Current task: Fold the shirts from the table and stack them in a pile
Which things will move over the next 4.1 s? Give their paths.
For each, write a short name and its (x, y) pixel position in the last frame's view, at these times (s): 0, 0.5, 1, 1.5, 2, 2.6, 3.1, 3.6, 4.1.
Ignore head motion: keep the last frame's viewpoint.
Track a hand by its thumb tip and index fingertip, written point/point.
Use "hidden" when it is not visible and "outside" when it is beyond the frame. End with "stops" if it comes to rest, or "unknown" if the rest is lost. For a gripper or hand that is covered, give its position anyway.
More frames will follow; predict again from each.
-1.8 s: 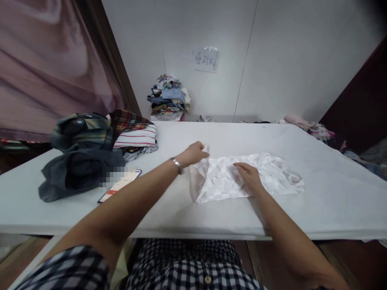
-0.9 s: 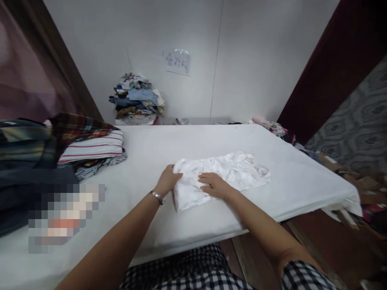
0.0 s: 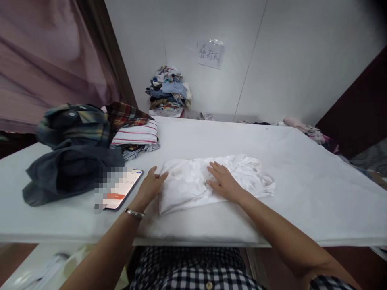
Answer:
white shirt: (212, 181) (217, 180) (216, 179) (215, 180) (216, 179) (231, 176) stops
left hand: (166, 172)/(155, 167) (170, 162)/(164, 157) (166, 166)/(156, 163) (166, 177)/(160, 166) (171, 168)/(163, 159) (213, 161)/(205, 150) (210, 176)/(205, 166) (211, 170)/(209, 164) (228, 160)/(226, 152)
right hand: (207, 182)/(205, 169) (196, 202)/(192, 187) (194, 204)/(192, 188) (195, 203)/(192, 185) (199, 189)/(197, 174) (227, 169)/(225, 157) (233, 172)/(235, 156) (252, 189)/(251, 187) (244, 186)/(241, 192)

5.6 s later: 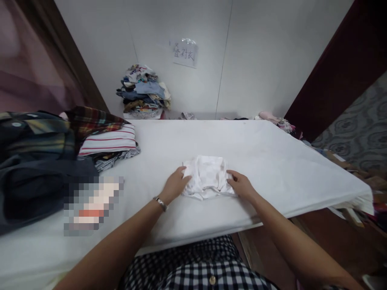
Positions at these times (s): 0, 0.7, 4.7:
dark gray long-sleeved shirt: (39, 187) (39, 187) (135, 112)
left hand: (189, 176)/(185, 168) (202, 187)/(209, 183) (132, 50)/(141, 37)
right hand: (228, 179)/(226, 171) (224, 194)/(221, 195) (200, 177)/(199, 166)

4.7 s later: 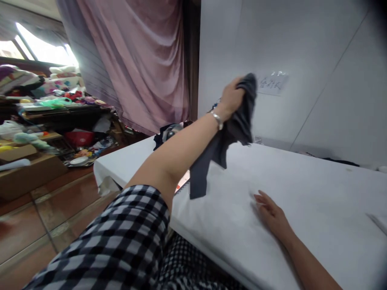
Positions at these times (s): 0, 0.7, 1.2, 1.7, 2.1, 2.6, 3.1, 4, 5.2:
dark gray long-sleeved shirt: (229, 129) (290, 202) (252, 177) (247, 185) (251, 188) (259, 170) (277, 174) (239, 205) (252, 200)
left hand: (242, 90)/(251, 81) (268, 208)/(267, 208) (230, 152)/(232, 151) (230, 179)/(226, 173) (233, 199)/(242, 185) (239, 192)/(231, 176) (261, 192)/(259, 182) (204, 181)/(207, 174) (293, 272)/(296, 228)

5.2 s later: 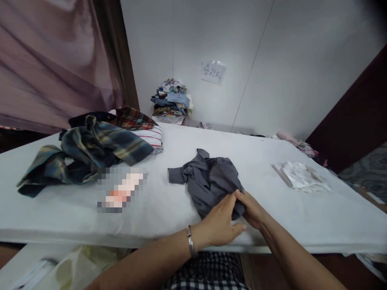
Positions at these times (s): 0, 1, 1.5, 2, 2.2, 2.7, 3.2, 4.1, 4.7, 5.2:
dark gray long-sleeved shirt: (212, 184) (236, 169) (208, 65) (206, 145) (208, 176) (204, 170) (206, 169) (204, 174) (203, 166) (196, 167)
left hand: (245, 226)/(243, 192) (214, 129)/(216, 130) unknown
right hand: (233, 192)/(226, 193) (255, 183)/(253, 173) (271, 99)/(269, 100) (255, 133)/(247, 137) (256, 168)/(255, 170) unknown

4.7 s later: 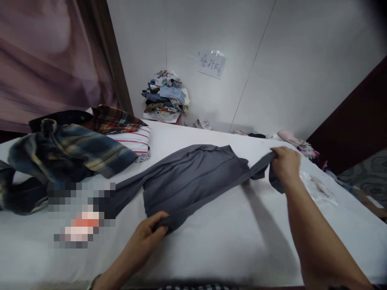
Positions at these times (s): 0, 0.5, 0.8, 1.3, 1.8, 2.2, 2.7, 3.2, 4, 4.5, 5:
dark gray long-sleeved shirt: (193, 181) (187, 179) (188, 178) (199, 194) (198, 195) (198, 194) (204, 193) (200, 181) (206, 187) (196, 197) (198, 196)
left hand: (167, 224)/(171, 223) (157, 199)/(158, 195) (162, 206)/(156, 189) (147, 217)/(149, 197) (143, 217)/(139, 206) (156, 212)/(156, 201) (202, 187)/(203, 183) (261, 173)/(259, 176) (199, 127)/(211, 134) (164, 208)/(160, 194) (150, 234)/(151, 232)
right hand: (275, 156)/(269, 149) (233, 158)/(233, 154) (239, 164)/(240, 165) (266, 197)/(266, 197) (255, 191)/(254, 189) (241, 195)/(238, 188) (229, 202)/(223, 198) (232, 199)/(227, 196) (242, 187)/(241, 177) (245, 184)/(247, 175) (241, 184)/(242, 182)

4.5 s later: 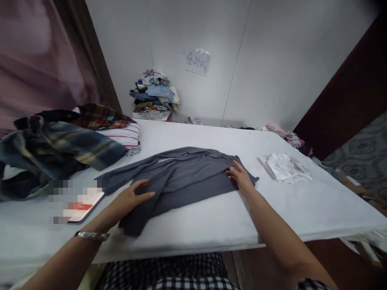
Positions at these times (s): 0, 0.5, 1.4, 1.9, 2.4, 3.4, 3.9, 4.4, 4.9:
left hand: (153, 190)/(149, 181) (140, 212)/(142, 212) unknown
right hand: (230, 167)/(232, 160) (226, 168)/(227, 166) (239, 170)/(242, 166) (243, 178)/(241, 171) (235, 168)/(233, 168) (231, 163)/(232, 165) (218, 177)/(215, 173) (225, 191)/(220, 194) (211, 186)/(209, 175)

